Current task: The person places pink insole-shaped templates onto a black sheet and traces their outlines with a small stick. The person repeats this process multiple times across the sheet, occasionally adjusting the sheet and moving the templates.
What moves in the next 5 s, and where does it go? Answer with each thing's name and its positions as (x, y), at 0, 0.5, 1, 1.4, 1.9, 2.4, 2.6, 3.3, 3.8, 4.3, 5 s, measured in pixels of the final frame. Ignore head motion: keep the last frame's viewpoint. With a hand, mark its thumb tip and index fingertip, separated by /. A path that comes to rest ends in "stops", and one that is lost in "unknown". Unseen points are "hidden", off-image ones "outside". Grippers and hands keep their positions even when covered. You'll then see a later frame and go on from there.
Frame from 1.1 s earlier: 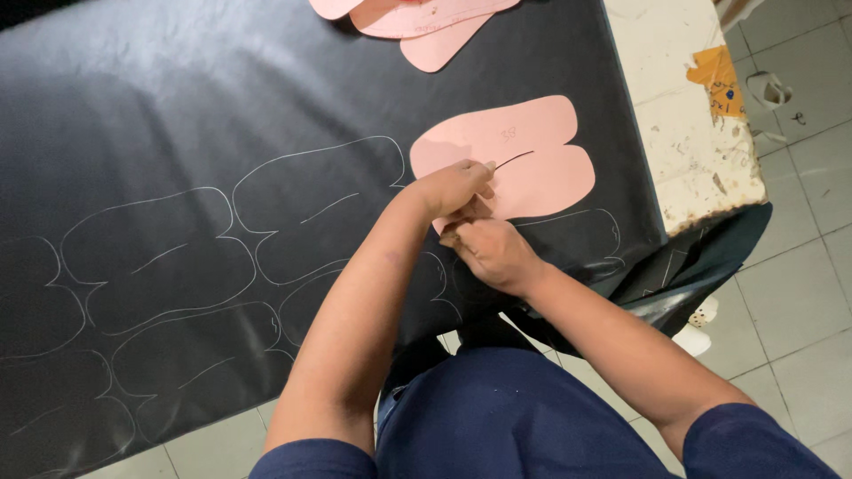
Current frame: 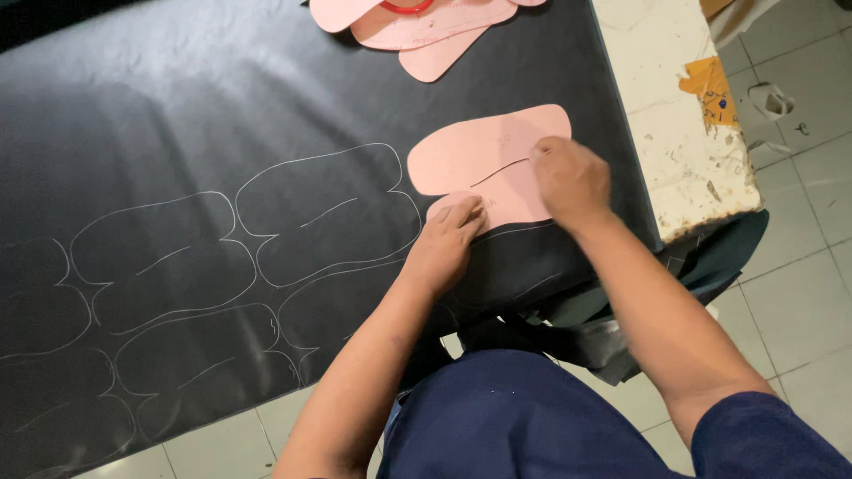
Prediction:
pink double-insole template: (493, 169) (491, 172) (372, 171) (364, 173) (358, 175) (346, 173) (336, 175) (143, 214) (152, 217) (138, 219) (141, 218)
thin gold tracing stick: hidden (575, 179) (596, 122) (597, 127) (609, 156) (606, 174) (610, 175) (443, 157) (442, 161) (468, 216) (443, 216)
left hand: (464, 238)/(484, 215) (447, 216)/(416, 202) (337, 231)/(323, 228) (326, 237)/(316, 234) (318, 237)/(309, 234) (311, 238)/(304, 237) (303, 246)/(296, 244) (127, 286)/(110, 296) (133, 283)/(116, 294) (107, 285)/(113, 291) (105, 285)/(112, 287)
right hand: (530, 154)/(534, 154) (583, 147)/(562, 148) (596, 114)/(580, 121) (583, 120)/(572, 124) (598, 150)/(588, 156) (599, 171)/(588, 171) (597, 170)/(589, 174) (423, 157)/(424, 154) (424, 161)/(427, 158) (446, 213)/(452, 212) (415, 215)/(420, 214)

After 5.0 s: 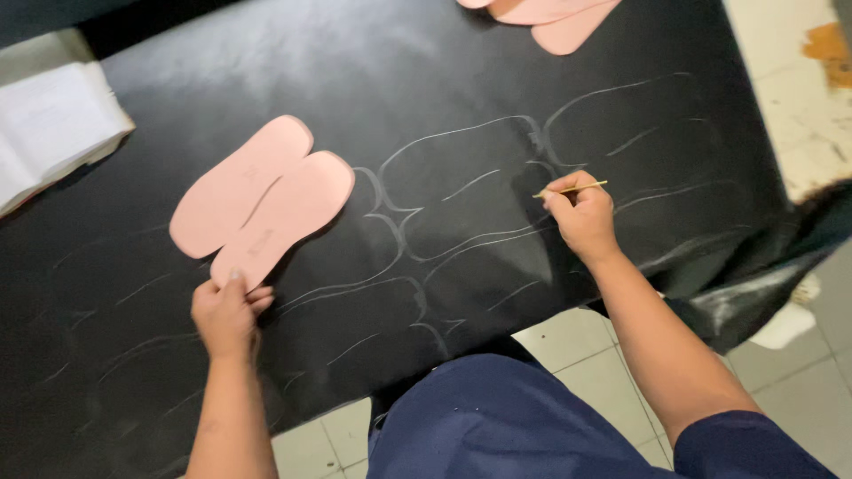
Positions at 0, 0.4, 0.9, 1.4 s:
pink double-insole template: (262, 204) (150, 210) (168, 205) (167, 209)
thin gold tracing stick: (571, 189) (415, 182) (419, 181) (444, 238)
left hand: (230, 272)/(232, 275) (140, 283)/(117, 295) (160, 279)/(138, 290) (158, 285)/(133, 295)
right hand: (541, 190)/(545, 189) (392, 185)/(398, 183) (402, 183)/(405, 183) (421, 237)/(426, 235)

